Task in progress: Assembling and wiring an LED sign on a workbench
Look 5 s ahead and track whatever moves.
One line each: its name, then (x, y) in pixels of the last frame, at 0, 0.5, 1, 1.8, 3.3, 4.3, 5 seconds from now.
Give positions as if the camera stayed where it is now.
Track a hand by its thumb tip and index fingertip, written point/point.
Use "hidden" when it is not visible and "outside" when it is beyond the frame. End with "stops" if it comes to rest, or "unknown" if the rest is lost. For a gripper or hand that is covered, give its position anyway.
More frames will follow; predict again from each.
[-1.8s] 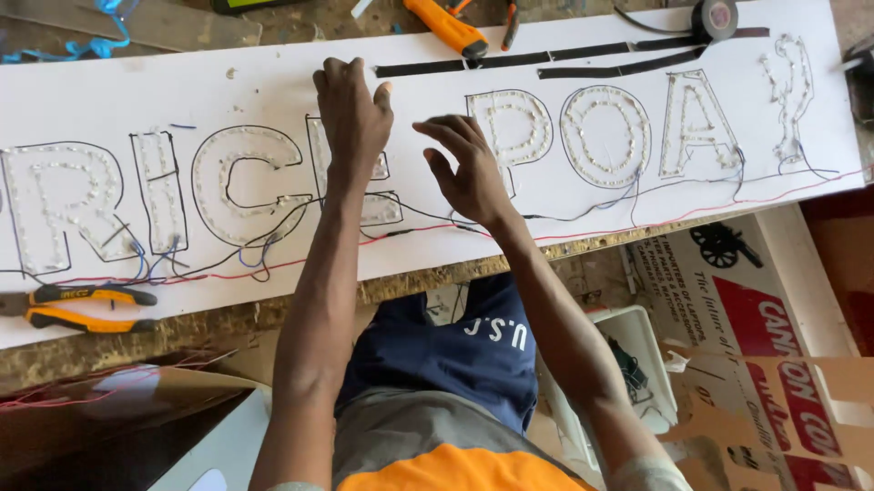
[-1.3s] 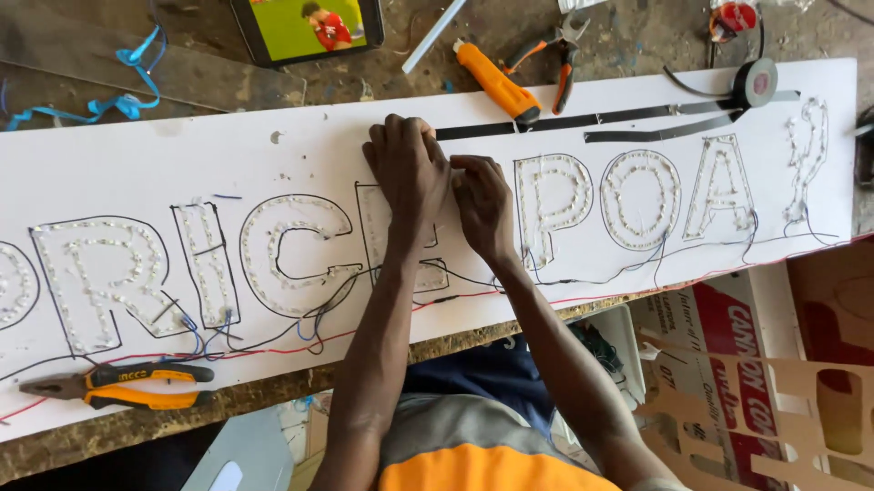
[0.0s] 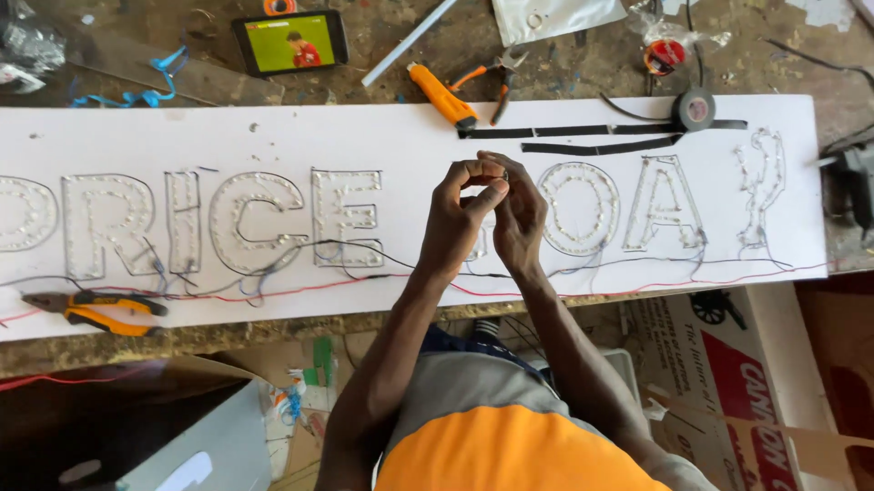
short strip of black tape: (497, 176) (609, 257) (594, 273) (640, 280) (638, 280) (601, 261) (596, 256)
thin black wire: (478, 274) (478, 274) (478, 274) (559, 253) (576, 253) (567, 243) (564, 239)
thin red wire: (471, 292) (471, 292) (471, 292) (471, 292) (508, 284) (496, 275) (493, 274)
left hand: (502, 183)/(498, 171) (593, 279)/(592, 252) (595, 259)/(591, 259) (578, 274)/(580, 262) (613, 272)/(611, 271) (602, 260)/(600, 242) (598, 258)/(600, 233)
right hand: (491, 178)/(482, 159) (634, 239)/(605, 239) (591, 275)/(588, 290) (648, 271)/(634, 268) (646, 272)/(631, 268) (603, 261)/(593, 251) (598, 258)/(591, 251)

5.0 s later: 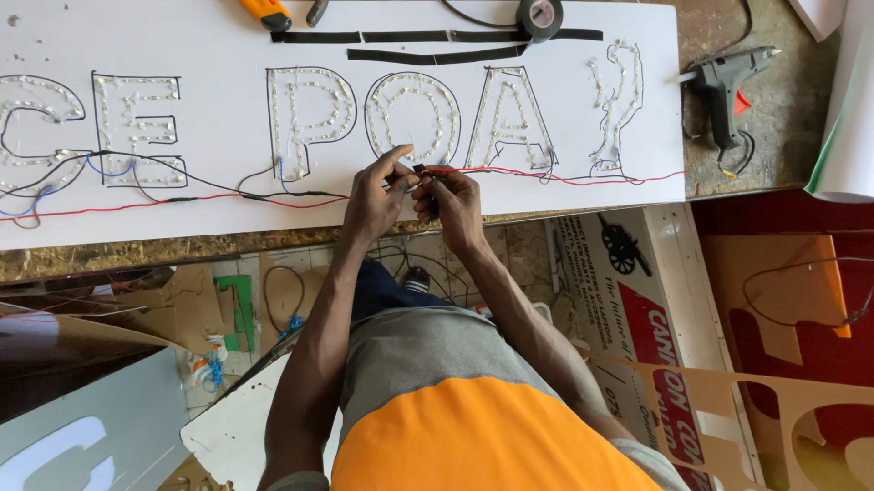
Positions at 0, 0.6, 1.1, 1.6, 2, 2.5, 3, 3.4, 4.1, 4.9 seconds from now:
thin black wire: (417, 170) (418, 174) (418, 179) (414, 189) (414, 183) (425, 179) (420, 181) stops
left hand: (415, 175)/(413, 146) (415, 176)/(419, 166) (413, 173)/(422, 173) (413, 178)/(422, 180) (413, 182)/(416, 186) (419, 185)/(428, 181) (410, 191)/(430, 178) (409, 198)/(432, 184) (408, 191)/(430, 181) (411, 177)/(426, 175)
right hand: (424, 179)/(421, 174) (427, 186)/(420, 178) (421, 195)/(421, 193) (417, 203)/(411, 209) (412, 166)/(412, 183) (428, 152)/(424, 165) (420, 162)/(420, 175) (420, 170)/(420, 180) (428, 200)/(416, 146) (428, 183)/(420, 134)

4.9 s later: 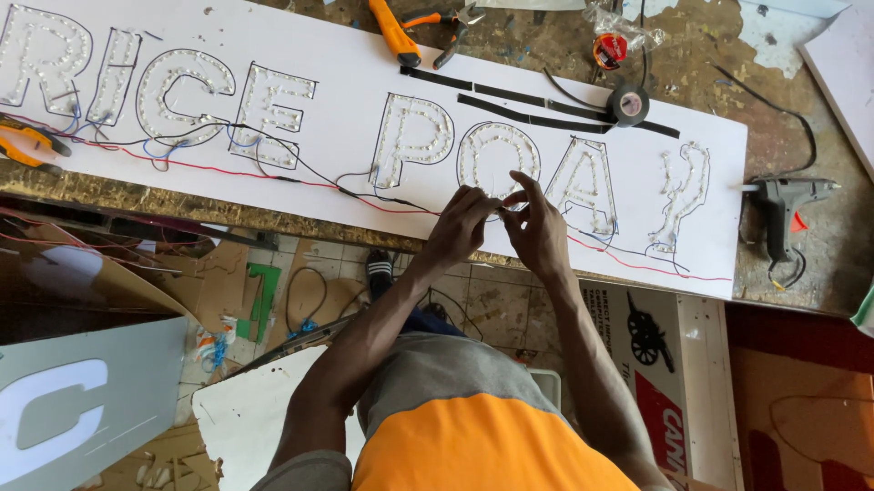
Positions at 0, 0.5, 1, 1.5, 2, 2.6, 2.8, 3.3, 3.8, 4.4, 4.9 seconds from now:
short strip of black tape: (500, 209) (499, 219) (495, 218) (520, 188) (528, 187) (515, 202) (512, 202) (507, 204) (517, 200) (534, 195) (514, 217)
thin black wire: (496, 211) (499, 209) (493, 205) (505, 214) (508, 217) (508, 210) (506, 209) (499, 210) (508, 211) (517, 219) (512, 213)
thin red wire: (414, 211) (414, 211) (406, 207) (418, 200) (420, 206) (426, 197) (425, 201) (420, 206) (422, 200) (423, 209) (398, 207)
left hand: (488, 209)/(503, 211) (494, 206)/(506, 208) (494, 197)/(499, 201) (495, 208)/(512, 210) (492, 215)/(513, 213) (507, 198)/(514, 198) (504, 200)/(515, 197) (502, 197)/(516, 188) (498, 206)/(515, 210) (509, 220)/(517, 218) (513, 213)/(519, 223)
right hand: (503, 218)/(510, 174) (507, 229)/(504, 184) (505, 203)/(493, 197) (522, 174)/(525, 181) (531, 185)/(524, 201) (519, 223)/(529, 169) (528, 220)/(528, 172) (508, 205)/(509, 190) (522, 191)/(518, 187) (529, 198)/(526, 205) (529, 211)/(532, 180)

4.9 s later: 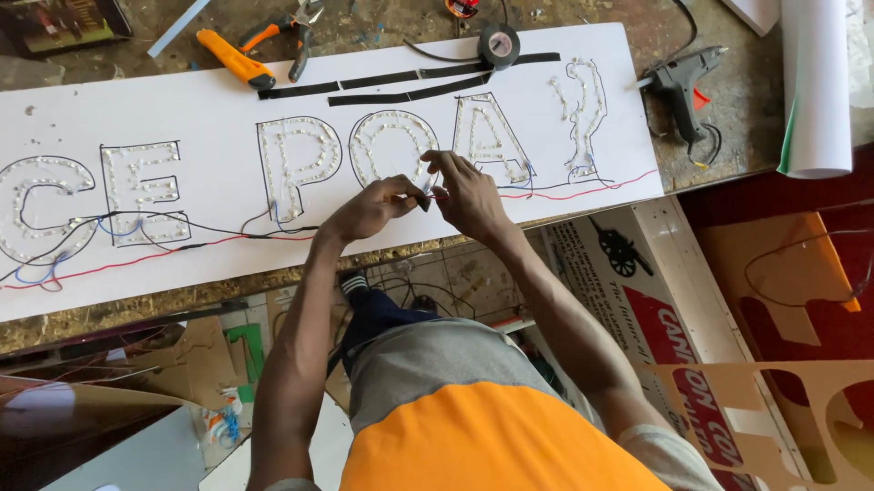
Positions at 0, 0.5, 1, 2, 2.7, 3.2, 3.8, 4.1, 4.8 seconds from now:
short strip of black tape: (422, 202) (427, 181) (428, 186) (428, 190) (431, 228) (428, 215) (421, 189) (421, 219) (420, 208)
thin red wire: (300, 237) (330, 221) (330, 232) (331, 230) (323, 244) (324, 236) (321, 238) (324, 235) (326, 231)
left hand: (419, 199)/(429, 206) (413, 194)/(424, 195) (423, 206)/(428, 200) (418, 207)/(431, 211) (429, 220)/(430, 220) (425, 219)/(432, 207) (414, 186)/(426, 201) (410, 215)/(420, 202) (412, 198)/(411, 203)
right hand: (437, 189)/(424, 160) (430, 170)/(425, 169) (429, 181)/(425, 184) (426, 183)/(421, 182) (435, 205)/(421, 177) (436, 210)/(422, 186) (423, 207)/(417, 213) stops

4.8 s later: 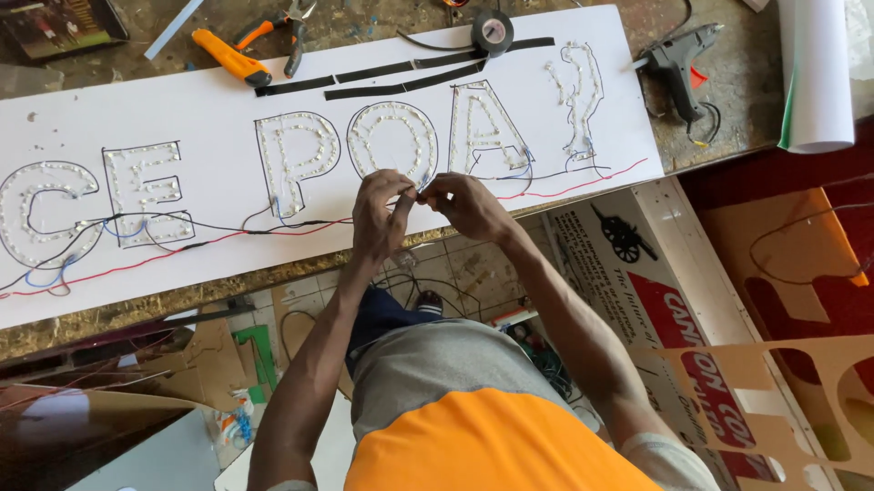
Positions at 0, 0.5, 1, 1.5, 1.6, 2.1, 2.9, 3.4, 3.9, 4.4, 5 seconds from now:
left hand: (412, 188)/(412, 193) (416, 189)/(413, 197) (410, 212)/(405, 188) (422, 216)/(417, 208) (427, 214)/(416, 204) (404, 207)/(408, 206) (418, 177)/(416, 183) (413, 198)/(409, 160) (404, 192)/(415, 185) (407, 195)/(412, 196) (417, 209)/(427, 206)
right hand: (425, 200)/(424, 204) (419, 206)/(420, 199) (422, 205)/(419, 200) (424, 206)/(430, 222) (424, 202)/(433, 217) (423, 192)/(420, 207) (431, 192)/(425, 198) (422, 185)/(408, 186) (417, 189)/(417, 193) (413, 190)/(412, 196) (424, 201)/(419, 200)

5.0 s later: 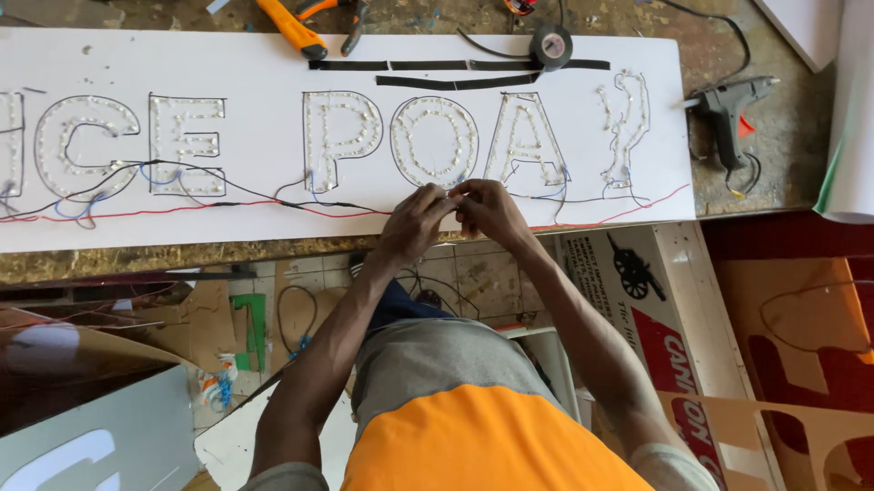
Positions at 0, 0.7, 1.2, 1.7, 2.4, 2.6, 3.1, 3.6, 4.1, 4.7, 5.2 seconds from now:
short strip of black tape: (455, 200) (451, 205) (453, 208) (415, 198) (425, 204) stops
short strip of black tape: (350, 65) (350, 65) (350, 65) (350, 65) (350, 65) (348, 67) (340, 70) outside (447, 143) (428, 219) (452, 213)
thin black wire: (455, 202) (450, 206) (453, 210) (411, 211) (392, 227) (392, 227) (392, 227) (392, 227) (392, 227) (392, 227) (417, 208)
left hand: (448, 208)/(458, 206) (443, 222)/(444, 227) (449, 218)/(444, 217) (383, 167)/(384, 163) (309, 72)/(313, 53) (312, 70)/(310, 66) (308, 57)/(309, 52) (336, 33)/(341, 11) (454, 142)/(451, 131) (416, 212)/(413, 213) (406, 209)/(411, 205)
right hand: (456, 200)/(450, 199) (456, 212)/(450, 212) (460, 216)/(455, 215) (410, 186)/(405, 186) (312, 75)/(308, 58) (317, 75)/(317, 51) (310, 57)/(317, 54) outside (447, 139)/(447, 133) (430, 227)/(424, 206) (448, 200)/(448, 205)

